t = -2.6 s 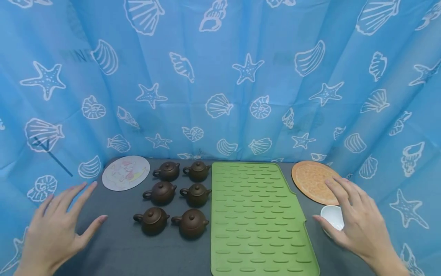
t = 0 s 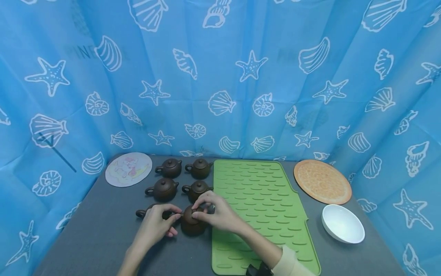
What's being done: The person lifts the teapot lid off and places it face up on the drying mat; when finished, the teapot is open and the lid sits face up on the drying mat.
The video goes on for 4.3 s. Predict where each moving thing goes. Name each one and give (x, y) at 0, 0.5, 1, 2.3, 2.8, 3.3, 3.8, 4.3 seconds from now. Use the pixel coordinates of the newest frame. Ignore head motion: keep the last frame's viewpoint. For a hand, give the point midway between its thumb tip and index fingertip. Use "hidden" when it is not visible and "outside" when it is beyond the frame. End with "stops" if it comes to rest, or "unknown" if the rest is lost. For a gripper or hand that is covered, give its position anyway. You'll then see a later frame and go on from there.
brown clay teapot lid: (194, 214) (209, 206) (223, 204) (224, 210) stops
left hand: (185, 215) (185, 214) (184, 214) (184, 213) (187, 212) (188, 198) (190, 187) (192, 185)
right hand: (197, 212) (214, 201) (227, 198) (225, 211) (224, 211) (224, 195) (208, 184) (201, 185)

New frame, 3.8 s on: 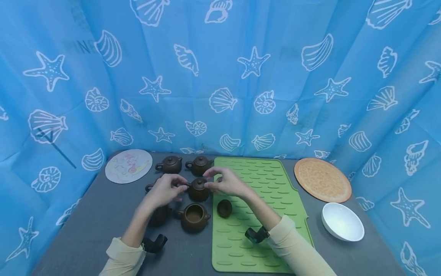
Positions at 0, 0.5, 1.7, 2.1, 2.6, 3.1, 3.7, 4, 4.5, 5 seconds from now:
brown clay teapot lid: (199, 184) (199, 184) (207, 183) (224, 183) (237, 190) (246, 204) (246, 208) stops
left hand: (191, 185) (192, 183) (191, 182) (191, 182) (191, 182) (192, 182) (191, 182) (191, 182) (190, 179) (193, 169)
right hand: (208, 182) (202, 182) (213, 181) (228, 179) (240, 191) (250, 202) (247, 208) (246, 208) (248, 203) (239, 181)

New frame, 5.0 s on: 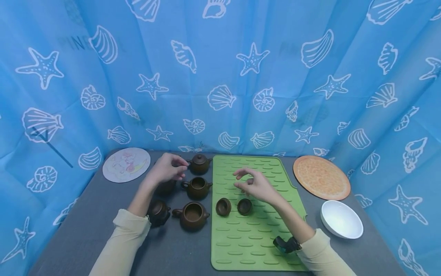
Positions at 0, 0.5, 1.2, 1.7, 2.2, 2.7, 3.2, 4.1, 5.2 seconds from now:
brown clay teapot lid: (199, 159) (199, 159) (199, 159) (198, 160) (200, 157) (217, 155) (238, 164) (260, 192) (263, 207)
right hand: (238, 180) (220, 165) (205, 158) (202, 157) (204, 155) (223, 154) (242, 160) (262, 192) (264, 208)

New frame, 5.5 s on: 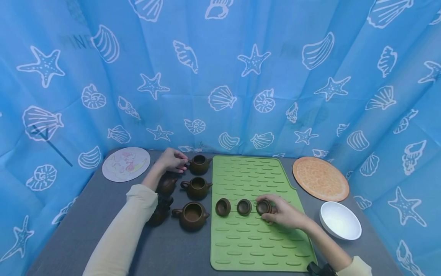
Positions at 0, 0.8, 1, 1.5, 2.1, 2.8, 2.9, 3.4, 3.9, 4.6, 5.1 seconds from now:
brown clay teapot lid: hidden (169, 159) (169, 159) (169, 159) (169, 159) (169, 159) (169, 159) (167, 159) (167, 158) (168, 146) (205, 144)
left hand: (191, 160) (177, 156) (171, 156) (160, 162) stops
right hand: (262, 208) (264, 196) (258, 190) (236, 177) (198, 159) (177, 156) (176, 156) (173, 158) (171, 158) (173, 145) (210, 141)

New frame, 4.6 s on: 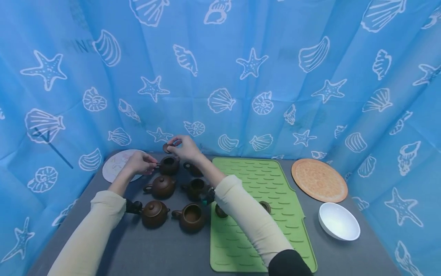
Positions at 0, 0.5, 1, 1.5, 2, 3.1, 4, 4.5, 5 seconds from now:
brown clay teapot lid: (168, 148) (204, 146) (223, 168) (223, 182) (223, 187) stops
left hand: (160, 164) (160, 164) (160, 164) (160, 164) (160, 164) (152, 171) (150, 186) stops
right hand: (172, 147) (209, 143) (228, 165) (227, 183) (226, 188) (225, 185) (191, 175) (170, 175) (165, 180)

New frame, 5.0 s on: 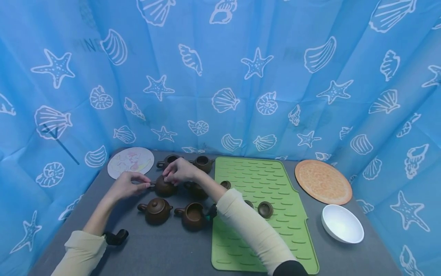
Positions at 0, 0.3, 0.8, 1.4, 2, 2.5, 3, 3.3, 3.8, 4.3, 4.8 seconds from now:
brown clay teapot lid: (165, 180) (166, 179) (173, 172) (212, 168) (238, 178) (243, 183) (243, 186) (243, 186) (244, 187) (244, 187) hidden
left hand: (154, 184) (154, 185) (154, 184) (154, 185) (154, 185) (154, 185) (154, 185) (152, 185) (147, 190) (146, 197) (146, 203)
right hand: (169, 178) (169, 178) (179, 171) (218, 165) (241, 174) (247, 182) (247, 186) (247, 186) (247, 184) (244, 175) (216, 180)

